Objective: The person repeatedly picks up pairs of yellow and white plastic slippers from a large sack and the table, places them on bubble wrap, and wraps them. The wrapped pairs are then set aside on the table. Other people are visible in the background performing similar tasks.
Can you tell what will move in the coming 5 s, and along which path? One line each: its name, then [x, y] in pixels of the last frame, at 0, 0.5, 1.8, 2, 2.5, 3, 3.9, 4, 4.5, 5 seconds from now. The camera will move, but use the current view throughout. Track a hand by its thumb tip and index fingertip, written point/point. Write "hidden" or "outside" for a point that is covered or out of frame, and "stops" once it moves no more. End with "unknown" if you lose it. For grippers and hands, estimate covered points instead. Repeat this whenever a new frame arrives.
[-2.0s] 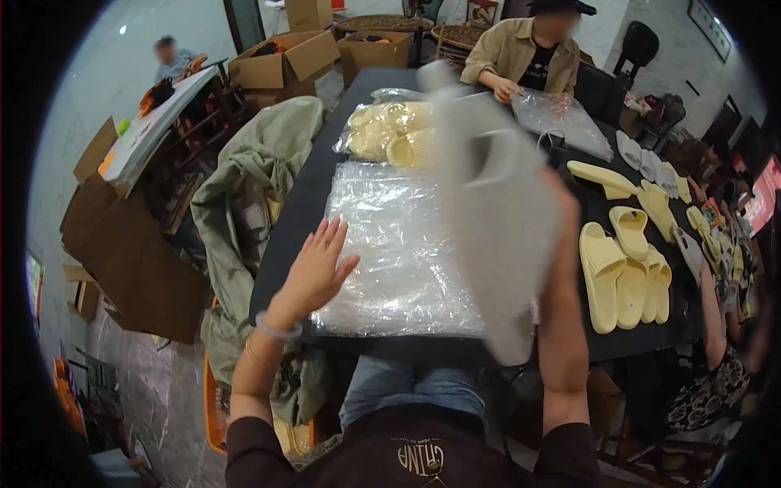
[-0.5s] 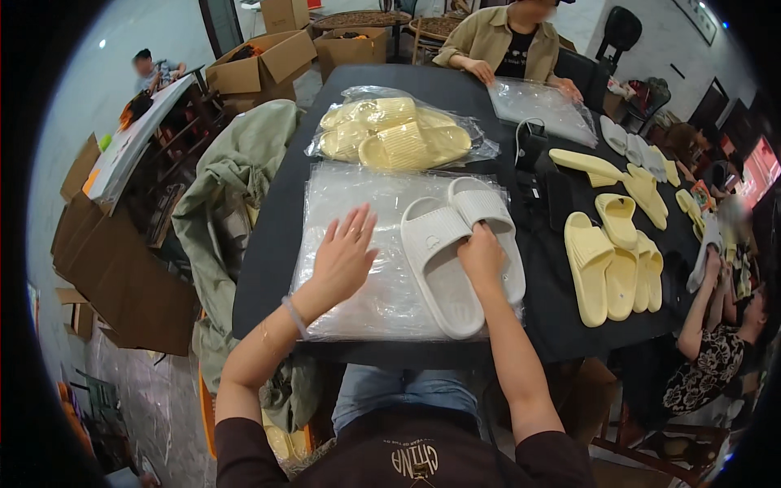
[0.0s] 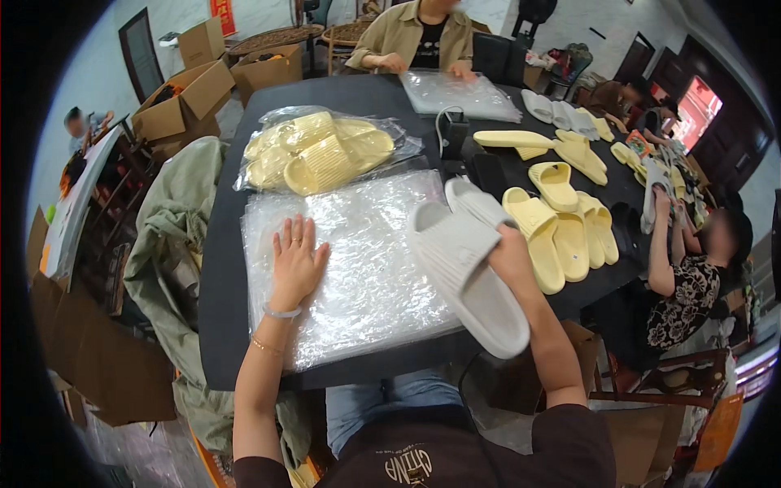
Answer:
pair of light gray slippers: [473, 260] [531, 276] [552, 251] stops
right hand: [478, 238]/[480, 226] [539, 260]/[543, 249] [381, 213]/[373, 192] [304, 236]/[298, 217] [395, 200]/[406, 182] unknown

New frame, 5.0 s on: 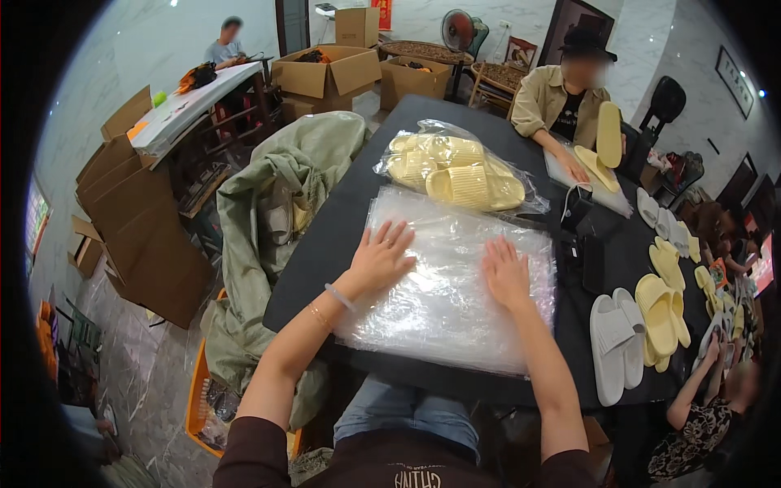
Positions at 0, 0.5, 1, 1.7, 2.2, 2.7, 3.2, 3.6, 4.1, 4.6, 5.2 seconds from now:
stack of clear plastic bags: [448, 283] [454, 283] [453, 287] [455, 295] [486, 205] [451, 257] [458, 249] [446, 293] [456, 284] [454, 283] [447, 295]
left hand: [412, 256]/[404, 224] [380, 257]/[353, 235] [380, 249]/[360, 262] [377, 254]/[380, 262] [360, 196]/[355, 175] [341, 213]/[342, 200] [348, 214]/[352, 204] [377, 256]/[371, 259] [382, 241]/[371, 236] [471, 204]/[470, 183] [429, 206]/[420, 201]
right hand: [488, 259]/[497, 241] [511, 304]/[544, 293] [519, 298]/[535, 308] [524, 301]/[520, 298] [568, 270]/[572, 258] [549, 267]/[548, 256] [546, 254]/[546, 241] [526, 294]/[523, 285] [536, 285]/[560, 263] [484, 184]/[485, 185] [479, 227]/[483, 227]

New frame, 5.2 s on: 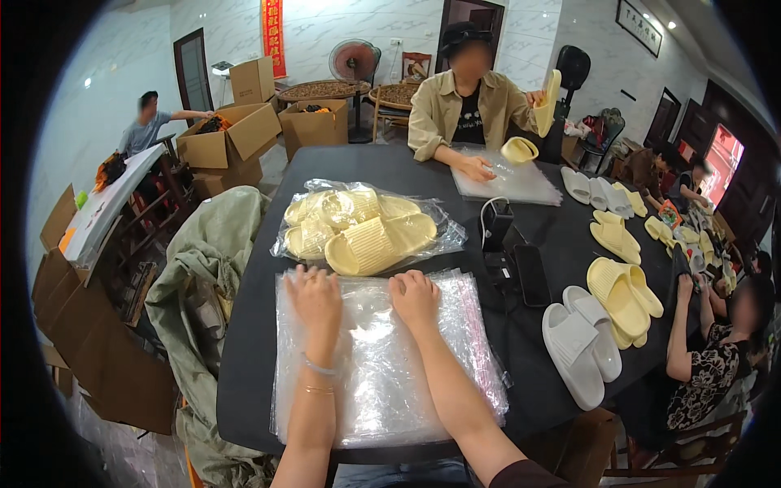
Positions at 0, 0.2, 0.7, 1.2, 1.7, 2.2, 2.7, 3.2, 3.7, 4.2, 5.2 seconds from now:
pair of light gray ribbed slippers: hidden hidden hidden hidden [207, 315] [207, 315] [207, 315] [207, 315] [204, 303] [193, 313] [381, 339]
clear plastic bag: hidden hidden hidden hidden [207, 312] [207, 312] [207, 312] [207, 312] [204, 302] [194, 315] [386, 341]
left hand: [334, 276]/[325, 272] [318, 281]/[304, 278] [319, 280]/[304, 279] [319, 282]/[303, 277] [326, 278]/[305, 272] [307, 272]/[300, 270] [196, 350]/[199, 356] [234, 336]/[228, 334] [222, 316]/[214, 308] [194, 308]/[180, 306] [352, 402]/[365, 390]
right hand: [394, 280]/[399, 277] [393, 280]/[398, 277] [394, 281]/[400, 277] [433, 275]/[436, 270] [339, 325]/[338, 300] [391, 302]/[399, 281] [393, 299]/[401, 278] [406, 309]/[411, 286] [393, 319]/[405, 297] [393, 320]/[398, 294] [486, 269]/[452, 270]

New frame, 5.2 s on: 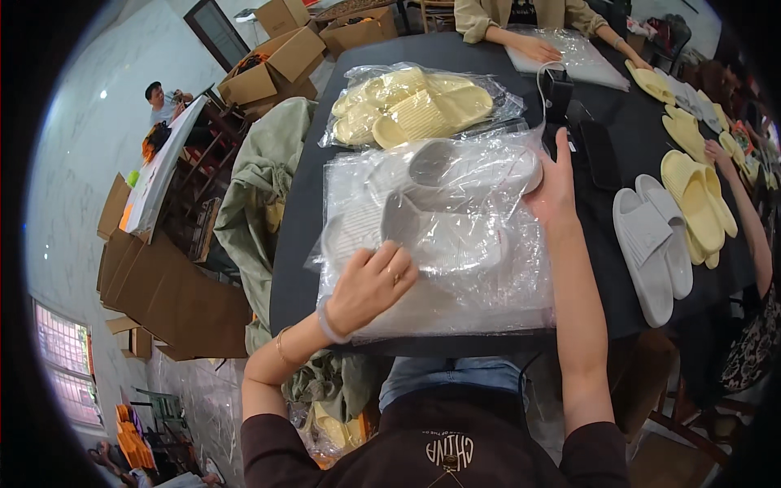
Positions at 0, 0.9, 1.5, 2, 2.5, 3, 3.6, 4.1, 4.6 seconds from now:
pair of light gray ribbed slippers: [430, 210] [409, 239] [409, 239] [405, 233] [394, 234] [397, 236] [397, 239] [400, 242] [400, 250]
clear plastic bag: [433, 210] [429, 239] [419, 245] [433, 243] [430, 247] [431, 245] [426, 249] [429, 247] [413, 251]
left hand: [397, 282]/[410, 267] [355, 289]/[337, 261] [359, 293]/[337, 265] [351, 289]/[334, 262] [333, 298]/[316, 274] [309, 251]/[295, 232] [316, 187]/[312, 191] [321, 186]/[327, 186] [317, 182]/[322, 184]
right hand: [544, 132]/[508, 137] [550, 226]/[548, 227] [536, 289]/[512, 264] [428, 262]/[408, 217] [388, 263]/[398, 239] [389, 258]/[393, 239] [398, 256]/[401, 241] [407, 256]/[411, 241] [416, 253]/[407, 235]

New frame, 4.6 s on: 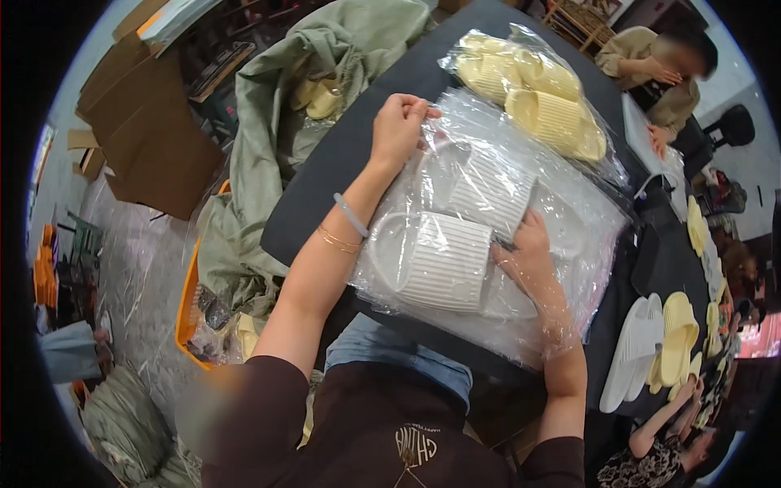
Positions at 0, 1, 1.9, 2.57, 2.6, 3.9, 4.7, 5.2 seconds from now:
pair of light gray ribbed slippers: [473, 232] [532, 244] [653, 345] [676, 348] [677, 350] [668, 340] stops
clear plastic bag: [478, 238] [495, 233] [538, 124] [514, 239] [511, 240] [517, 238] [508, 229] [519, 219]
left hand: [426, 99]/[425, 104] [428, 120]/[422, 131] outside/[408, 1] [396, 263]/[399, 268] [392, 254]/[398, 260] [359, 180]/[391, 191] [442, 118]/[426, 113] [486, 79]/[465, 89]
right hand: [486, 244]/[489, 222] [546, 252]/[555, 236] [656, 364]/[659, 356] [674, 374]/[684, 367] [675, 373]/[684, 368] [592, 301]/[600, 285] [643, 207]/[612, 217] [638, 231]/[635, 231]

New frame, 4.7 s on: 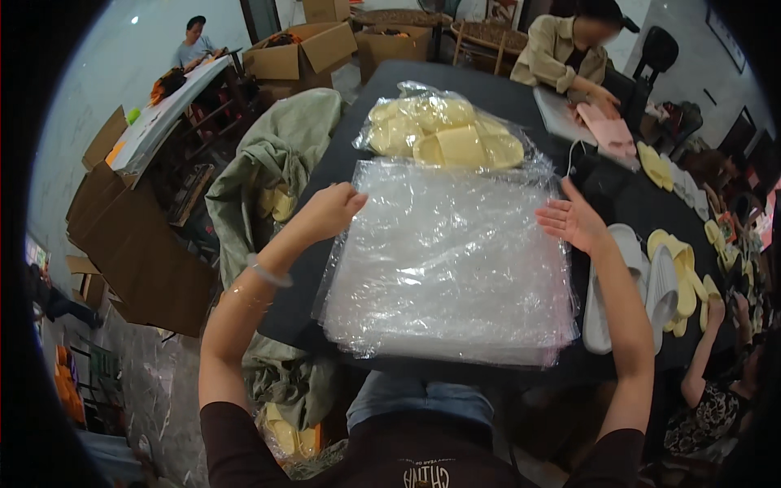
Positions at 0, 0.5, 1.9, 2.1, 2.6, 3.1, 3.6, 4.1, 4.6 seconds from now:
pair of light gray ribbed slippers: [637, 278] [637, 278] [637, 278] [637, 278] [637, 278] [637, 278] [621, 287] [623, 224] [424, 280]
clear plastic bag: [449, 259] [449, 247] [458, 265] [457, 269] [473, 266] stops
left hand: [361, 193]/[352, 193] [384, 147]/[377, 161] [415, 300]/[404, 246] unknown
right hand: [567, 182]/[546, 205] [560, 205]/[556, 207] [560, 216]/[568, 192] [565, 232]/[571, 208] [470, 244]/[478, 208] [562, 257]/[577, 235] [620, 271]/[640, 274] [644, 202]/[642, 208] [413, 267]/[427, 271]

